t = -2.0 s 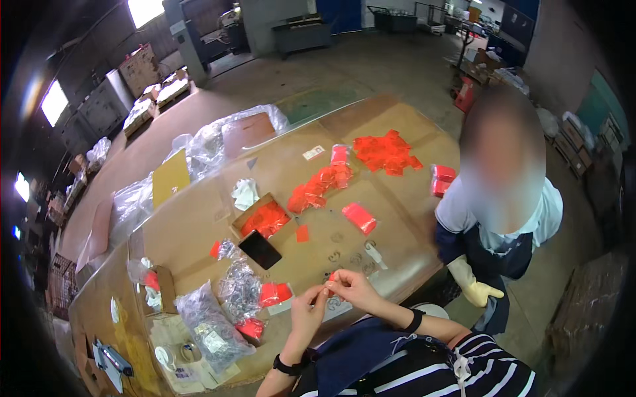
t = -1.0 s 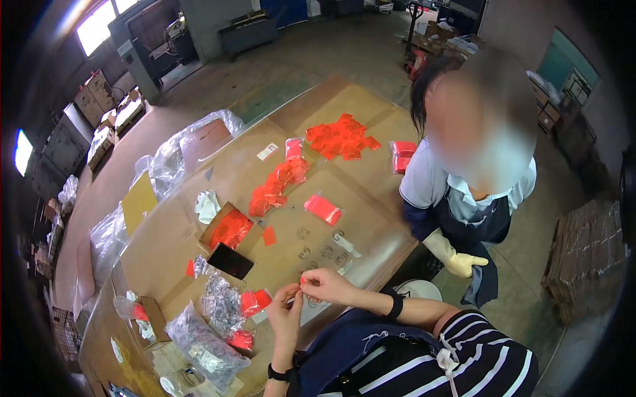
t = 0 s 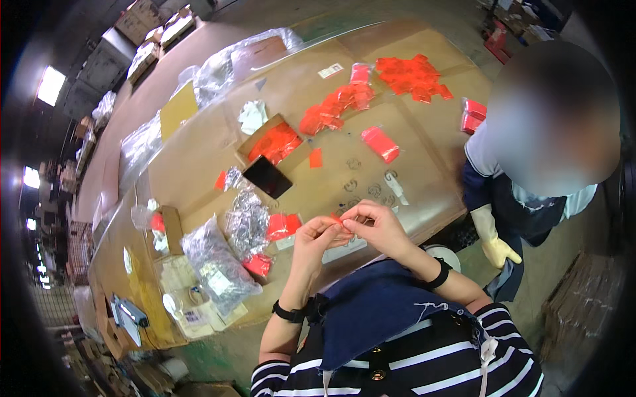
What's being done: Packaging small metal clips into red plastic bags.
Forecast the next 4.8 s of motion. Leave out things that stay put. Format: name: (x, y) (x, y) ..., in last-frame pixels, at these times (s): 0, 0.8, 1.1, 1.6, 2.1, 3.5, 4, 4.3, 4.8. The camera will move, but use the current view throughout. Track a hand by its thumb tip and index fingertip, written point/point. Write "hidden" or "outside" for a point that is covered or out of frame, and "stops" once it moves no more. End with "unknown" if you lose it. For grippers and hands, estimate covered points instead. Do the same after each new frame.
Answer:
small red plastic bag: (337, 219) (347, 221) (346, 223) (331, 225) (333, 232) (323, 250) (328, 247) (327, 246) (322, 239)
small metal clips: (350, 243) (350, 243) (350, 243) (350, 243) (350, 243) (331, 240) (326, 238) hidden hidden
left hand: (334, 226)/(338, 224) (343, 231)/(343, 221) (342, 235)/(340, 229) (344, 238)/(338, 238) (336, 236)/(331, 215) (328, 254)/(320, 238) (336, 250)/(327, 233) (338, 242)/(327, 231) (334, 241)/(323, 228)
right hand: (348, 225)/(347, 223) (348, 225)/(346, 228) (345, 231)/(350, 233) (342, 229)/(342, 232) (336, 230)/(342, 232) (336, 235)/(337, 232) (330, 238)/(330, 231) (327, 236)/(332, 232) (332, 248)/(331, 241)

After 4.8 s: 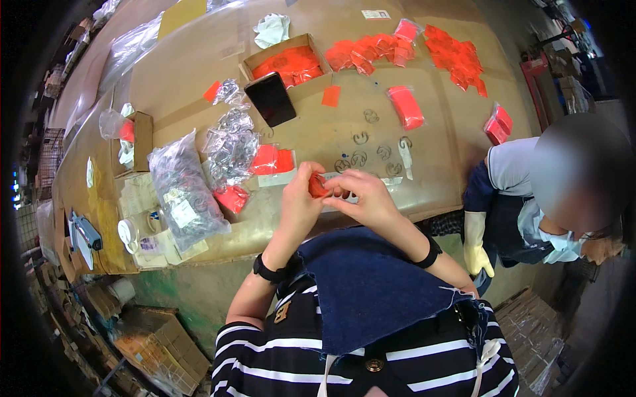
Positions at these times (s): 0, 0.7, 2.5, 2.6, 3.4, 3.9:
small red plastic bag: hidden hidden hidden hidden (276, 159) (296, 156)
left hand: (329, 191)/(321, 172) (327, 184)/(327, 172) (286, 172)/(282, 171) (286, 173)/(282, 172) (285, 172)/(279, 162) (286, 168)/(281, 156)
right hand: (328, 200)/(330, 191) (339, 192)/(341, 188) (318, 173)/(315, 177) (315, 173)/(312, 178) (290, 164)/(288, 166) (307, 158)/(309, 163)

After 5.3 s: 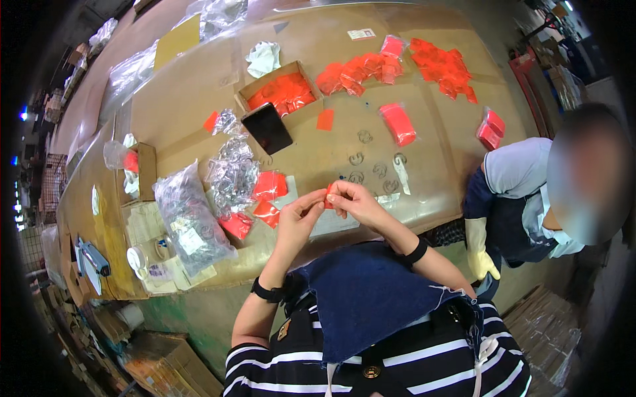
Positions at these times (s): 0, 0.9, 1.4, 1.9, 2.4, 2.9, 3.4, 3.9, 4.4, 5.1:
small red plastic bag: (329, 197) (324, 196) (318, 195) (331, 211) (332, 218) (317, 219) (306, 213) (307, 209) (312, 207) (313, 207)
small metal clips: (342, 187) (342, 187) (342, 187) (342, 187) (342, 187) (342, 187) (341, 193) (319, 198) (318, 201) hidden
left hand: (322, 205)/(324, 192) (320, 203)/(319, 205) (320, 204)/(314, 208) (340, 220)/(339, 192) (337, 228)/(333, 195) (320, 225)/(317, 214) (315, 211)/(305, 205) (311, 210)/(304, 202) (316, 208)/(306, 199) (320, 211)/(313, 201)
right hand: (329, 198)/(333, 203) (327, 207)/(333, 209) (319, 202)/(319, 209) (328, 206)/(328, 211) (333, 220)/(330, 220) (334, 217)/(338, 216) (341, 197)/(342, 192) (328, 199)/(328, 202) (323, 203)/(326, 206) (323, 216)/(328, 212)

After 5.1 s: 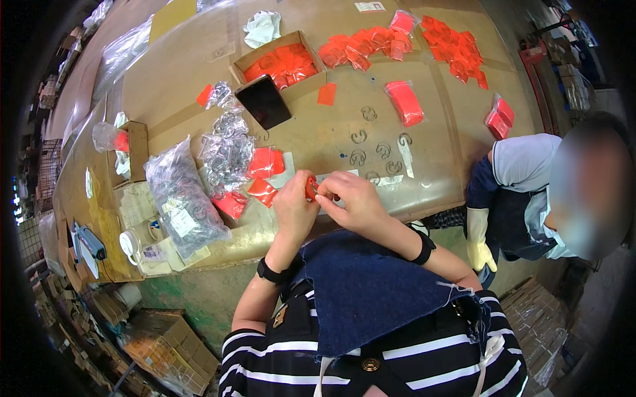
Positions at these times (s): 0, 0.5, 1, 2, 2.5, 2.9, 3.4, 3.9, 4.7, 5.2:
small red plastic bag: (311, 188) (323, 190) (324, 177) (330, 188) hidden hidden hidden hidden hidden hidden
small red plastic bag: (262, 192) (262, 192) (262, 192) (262, 192) (267, 186) (315, 174) (326, 175) (322, 178) (325, 183) (326, 183)
left hand: (318, 191)/(311, 181) (325, 186)/(316, 184) (328, 188)/(320, 165) (299, 204)/(295, 195) (273, 197)/(270, 192) (304, 178)/(310, 172) (318, 186)/(319, 177) (317, 187)/(319, 180) (320, 188)/(323, 182) (323, 190)/(325, 186)
right hand: (321, 198)/(326, 194) (320, 189)/(329, 185) (342, 176)/(343, 174) (338, 175)/(337, 178) (319, 130)/(314, 133) (315, 178)/(317, 178) (325, 176)/(323, 181) (321, 178)/(322, 185) (325, 177)/(326, 187) (328, 179)/(328, 188)

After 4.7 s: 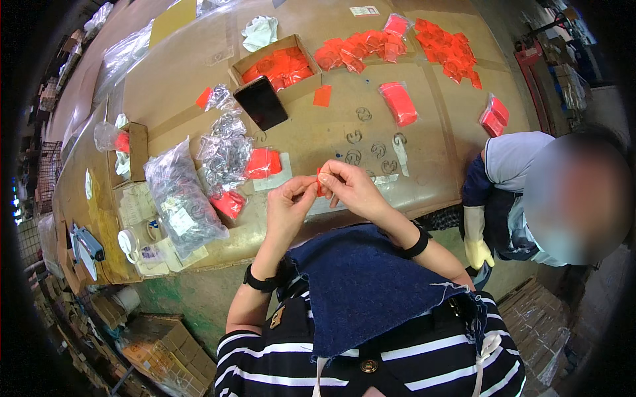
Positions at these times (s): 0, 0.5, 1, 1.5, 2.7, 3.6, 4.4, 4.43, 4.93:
small red plastic bag: (320, 182) (321, 181) (320, 183) (319, 185) (318, 183) (324, 202) (308, 196) stops
small metal clips: (353, 156) (353, 156) (353, 156) (353, 156) (353, 156) (353, 156) (342, 170) (338, 172) (329, 182)
left hand: (315, 187)/(318, 182) (318, 189)/(320, 185) (318, 188)/(318, 183) (316, 188)/(319, 184) (318, 193)/(313, 194) (324, 212)/(322, 192) (314, 207)/(308, 187) stops
right hand: (320, 176)/(321, 186) (323, 178)/(323, 187) (322, 178)/(321, 187) (322, 178)/(322, 185) (323, 186)/(322, 190) (335, 196)/(336, 197) (348, 165)/(350, 164) (344, 168)/(346, 166) (335, 178)/(336, 172)

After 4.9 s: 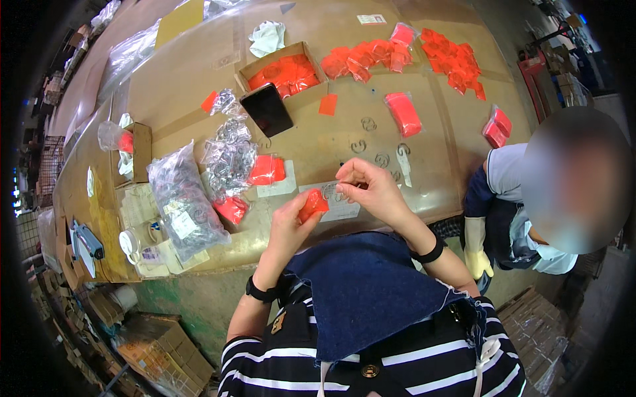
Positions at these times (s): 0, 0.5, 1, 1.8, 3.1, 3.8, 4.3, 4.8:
small red plastic bag: (313, 204) (318, 202) (313, 199) (321, 197) (330, 190) (298, 75) hidden hidden
left hand: (321, 213)/(313, 192) (326, 209)/(320, 187) (327, 202)/(319, 183) (336, 199)/(327, 179) (328, 189)/(326, 187) (273, 183)/(268, 175) (263, 176)/(260, 168) (268, 179)/(268, 169)
right hand: (339, 187)/(340, 181) (327, 195)/(327, 184) (332, 195)/(331, 189) (332, 193)/(337, 194) (340, 186)/(343, 182) (332, 74)/(326, 76) (284, 175)/(283, 175) (284, 173)/(288, 176)

